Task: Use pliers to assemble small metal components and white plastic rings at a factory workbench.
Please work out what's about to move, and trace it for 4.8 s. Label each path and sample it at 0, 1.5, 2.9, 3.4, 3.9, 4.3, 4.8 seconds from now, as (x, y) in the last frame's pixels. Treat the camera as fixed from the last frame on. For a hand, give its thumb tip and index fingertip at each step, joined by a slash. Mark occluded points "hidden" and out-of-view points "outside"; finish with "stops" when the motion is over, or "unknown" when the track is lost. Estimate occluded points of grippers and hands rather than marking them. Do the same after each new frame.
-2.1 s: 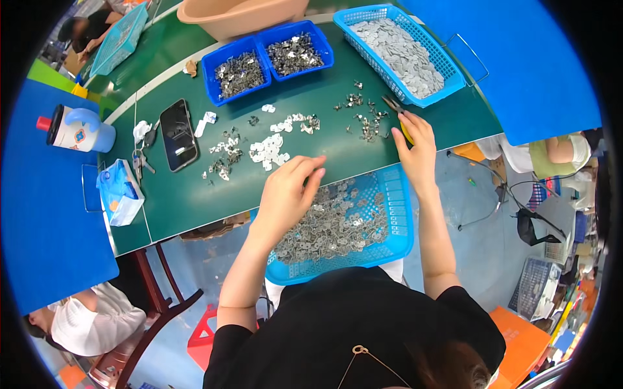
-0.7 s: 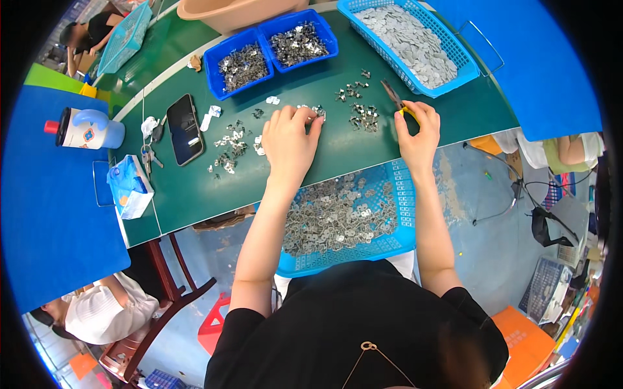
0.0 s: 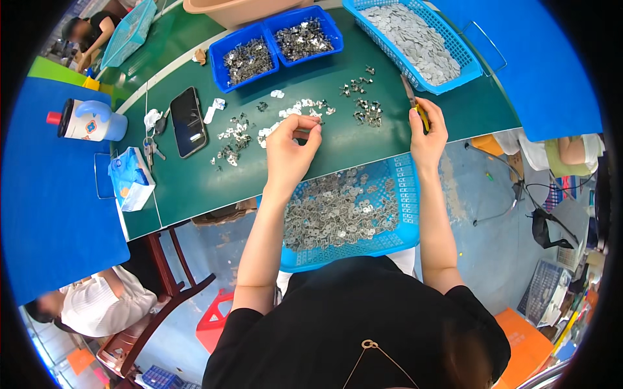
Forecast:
yellow-handled needle-nose pliers: (415, 104) (358, 159) (397, 124) (409, 112) (360, 149) stops
left hand: (318, 129)/(315, 125) (327, 140)/(315, 120) (320, 118)/(316, 113) (333, 112)/(327, 110) (329, 129)/(321, 112) (333, 131)/(324, 116) (336, 132)/(327, 116)
right hand: (412, 110)/(417, 100) (358, 171)/(353, 151) (397, 132)/(392, 132) (403, 119)/(411, 110) (362, 160)/(357, 143) (363, 160)/(355, 143) (364, 160)/(354, 147)

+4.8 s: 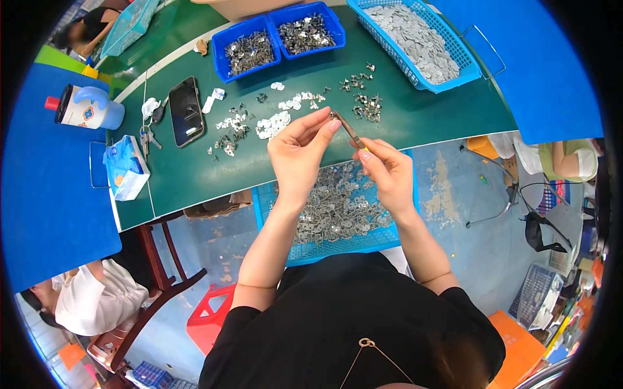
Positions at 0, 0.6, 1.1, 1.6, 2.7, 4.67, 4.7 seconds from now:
yellow-handled needle-nose pliers: (359, 144) (358, 144) (358, 158) (409, 110) (356, 140) (362, 161) (362, 161)
small metal component: hidden hidden hidden hidden (329, 109) (336, 122) (336, 122)
left hand: (336, 125)/(327, 109) (333, 123)/(327, 110) (327, 120)/(334, 118) (312, 108)/(310, 102) (328, 117)/(319, 97) (328, 122)/(336, 121) (329, 123)/(336, 122)
right hand: (362, 153)/(353, 140) (361, 153)/(353, 142) (371, 157)/(346, 162) (407, 115)/(410, 111) (359, 152)/(351, 131) (375, 156)/(346, 163) (375, 156)/(346, 164)

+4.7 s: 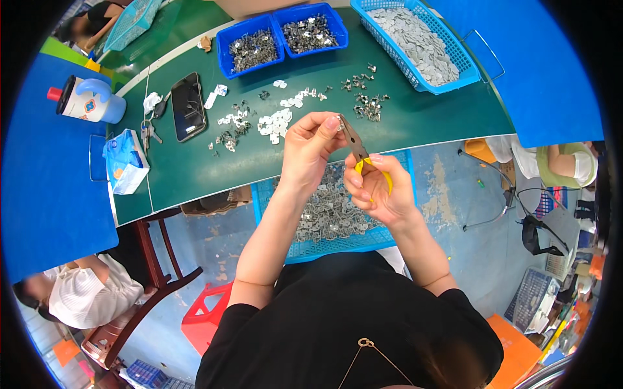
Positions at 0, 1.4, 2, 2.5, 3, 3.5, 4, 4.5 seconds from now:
yellow-handled needle-nose pliers: (362, 159) (361, 142) (360, 143) (360, 143) (360, 145) (363, 153) (413, 105) (423, 104)
left hand: (331, 120)/(337, 120) (336, 119)/(331, 102) (339, 122)/(332, 100) (339, 121)/(333, 102) (329, 112)/(334, 104) (332, 114)/(340, 110) (310, 97)/(305, 88) (291, 81)/(287, 81)
right hand: (375, 154)/(346, 162) (363, 155)/(356, 132) (363, 154)/(355, 135) (363, 154)/(354, 136) (362, 157)/(354, 139) (376, 152)/(349, 158) (410, 116)/(402, 115) (417, 112)/(425, 101)

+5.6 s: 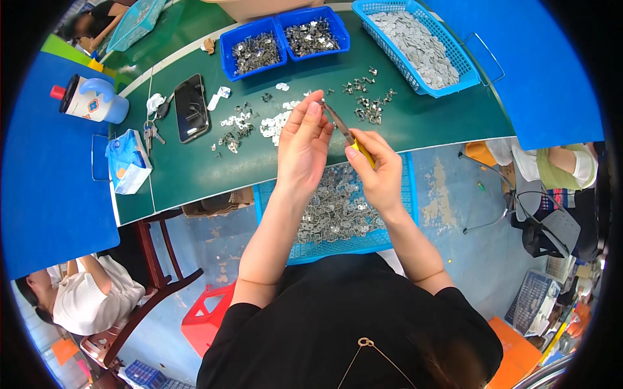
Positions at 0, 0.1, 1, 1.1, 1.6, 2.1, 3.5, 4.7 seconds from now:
yellow-handled needle-nose pliers: (351, 140) (351, 140) (359, 138) (359, 138) (359, 139) (363, 144) (361, 132) (366, 132)
small metal component: (322, 102) (322, 102) (331, 103) (331, 103) (336, 109) (342, 110) hidden hidden
left hand: (314, 107)/(318, 95) (314, 106)/(319, 94) (325, 104)/(328, 103) (326, 105)/(328, 104) (329, 105)/(332, 105) (333, 106)/(339, 107) (338, 100)/(333, 83) (340, 102)/(341, 89)
right hand: (349, 151)/(348, 132) (348, 149)/(348, 131) (362, 145)/(349, 133) (360, 146)/(348, 133) (359, 145)/(349, 132) (374, 141)/(346, 146) (361, 143)/(356, 120) (365, 142)/(360, 127)

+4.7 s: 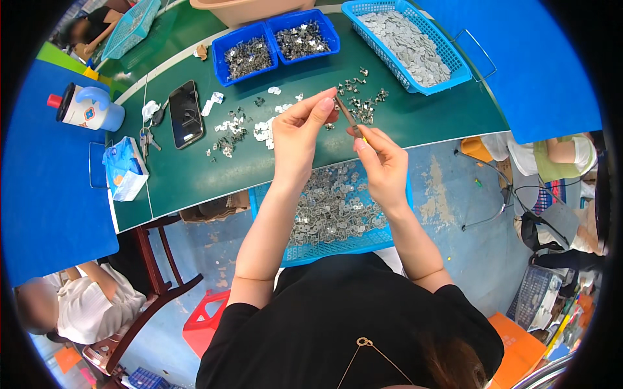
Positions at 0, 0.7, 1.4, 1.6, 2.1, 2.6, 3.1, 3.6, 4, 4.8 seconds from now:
yellow-handled needle-nose pliers: (357, 132) (402, 111) (359, 129) (347, 136) (344, 138) (348, 138) (348, 136) (352, 140) (373, 121) (388, 110)
small metal component: (336, 100) (387, 92) hidden hidden hidden hidden hidden hidden hidden hidden
small metal component: hidden hidden (319, 93) (313, 93) (323, 102) (328, 109) (325, 103) (332, 108) hidden hidden
left hand: (330, 104)/(331, 90) (296, 98)/(293, 91) (314, 98)/(315, 93) (310, 101)/(311, 97) (324, 110)/(320, 108) (320, 103)/(325, 103) (317, 101)/(325, 102) (322, 103)/(329, 104) (320, 94)/(320, 96) (317, 97)/(319, 95)
right hand: (357, 142)/(351, 127) (402, 113)/(404, 108) (367, 136)/(349, 127) (348, 147)/(340, 128) (344, 146)/(338, 129) (349, 146)/(340, 131) (349, 145)/(339, 131) (359, 143)/(338, 141) (385, 121)/(366, 124) (382, 119)/(386, 107)

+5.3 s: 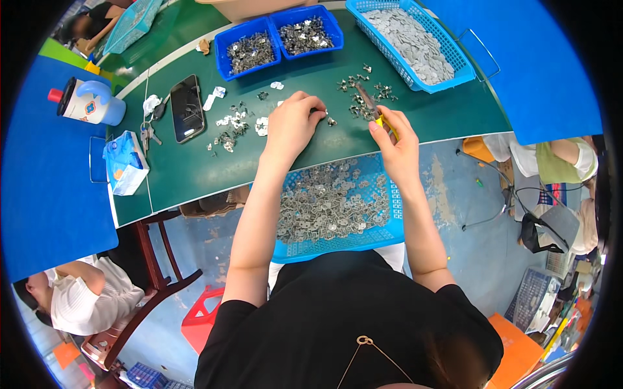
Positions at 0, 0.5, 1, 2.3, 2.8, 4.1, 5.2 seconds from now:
yellow-handled needle-nose pliers: (377, 116) (355, 131) (357, 133) (387, 104) (408, 93) (371, 154) (359, 133)
small metal component: (324, 113) (331, 98) (336, 101) hidden hidden hidden hidden
small metal component: (332, 122) (332, 122) (332, 122) (332, 122) (341, 112) hidden hidden
left hand: (319, 115)/(319, 107) (334, 106)/(328, 98) (336, 109)/(333, 100) (308, 105)/(310, 100) (337, 116)/(334, 110) (281, 148)/(278, 130) (322, 114)/(319, 109)
right hand: (372, 125)/(377, 110) (354, 142)/(351, 124) (356, 141)/(349, 127) (384, 110)/(382, 108) (403, 100)/(406, 91) (370, 163)/(372, 145) (359, 148)/(366, 125)

